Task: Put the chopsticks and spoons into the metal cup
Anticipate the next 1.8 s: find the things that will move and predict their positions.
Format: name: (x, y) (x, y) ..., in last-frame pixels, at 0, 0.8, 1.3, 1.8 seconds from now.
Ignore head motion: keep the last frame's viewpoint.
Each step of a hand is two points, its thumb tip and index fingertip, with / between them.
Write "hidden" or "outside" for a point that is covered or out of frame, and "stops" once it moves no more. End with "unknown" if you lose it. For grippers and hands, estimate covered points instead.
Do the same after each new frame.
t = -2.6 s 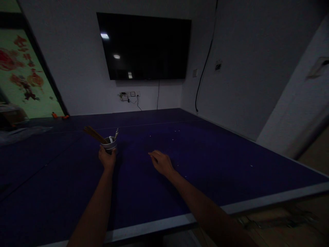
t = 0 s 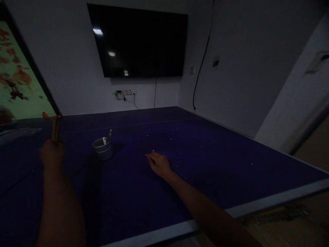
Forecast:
bundle of wooden chopsticks: (56, 134) (74, 169) (76, 168) (77, 166)
left hand: (65, 143)/(62, 144) (89, 157)/(79, 158) unknown

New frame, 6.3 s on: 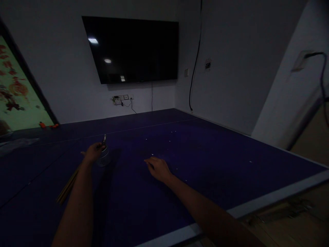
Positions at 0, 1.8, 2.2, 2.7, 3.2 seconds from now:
pair of metal spoons: (104, 142) hidden hidden hidden (89, 175)

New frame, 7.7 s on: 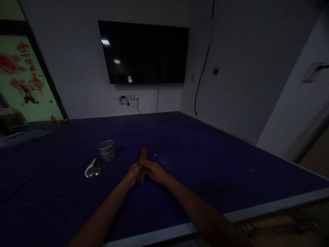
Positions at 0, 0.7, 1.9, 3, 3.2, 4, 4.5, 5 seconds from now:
right hand: (147, 170)/(137, 162) (143, 176)/(137, 162) (143, 170)/(139, 166) (143, 169)/(140, 164) stops

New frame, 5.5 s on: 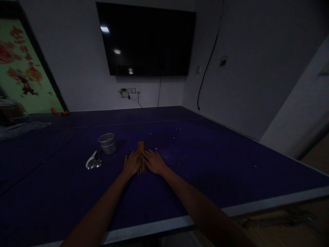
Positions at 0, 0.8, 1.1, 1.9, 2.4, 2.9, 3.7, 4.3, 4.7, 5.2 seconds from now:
left hand: (140, 157)/(142, 152) (139, 153)/(140, 154) (141, 153)/(141, 156) (140, 150)/(143, 155) (136, 155)/(134, 158) (138, 155)/(136, 157) (139, 156)/(140, 152) stops
right hand: (144, 161)/(142, 153) (151, 159)/(148, 158) (151, 159)/(149, 159) (143, 156)/(138, 153) (147, 162)/(140, 160) (143, 162)/(138, 160) stops

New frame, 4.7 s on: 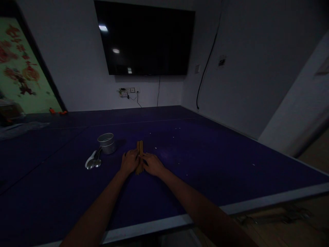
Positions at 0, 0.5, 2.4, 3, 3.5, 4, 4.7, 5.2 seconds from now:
white soup spoon: (89, 159) (89, 159) (75, 149) (142, 149) (146, 151) (148, 156) stops
left hand: (138, 156)/(140, 151) (138, 156)/(140, 152) (76, 152)/(76, 151) (142, 150)/(141, 151) (144, 153)/(144, 151) (142, 157)/(144, 153) stops
right hand: (141, 163)/(138, 159) (142, 163)/(138, 159) (152, 152)/(154, 156) (143, 162)/(144, 149) (145, 162)/(144, 149) (147, 164)/(147, 156) stops

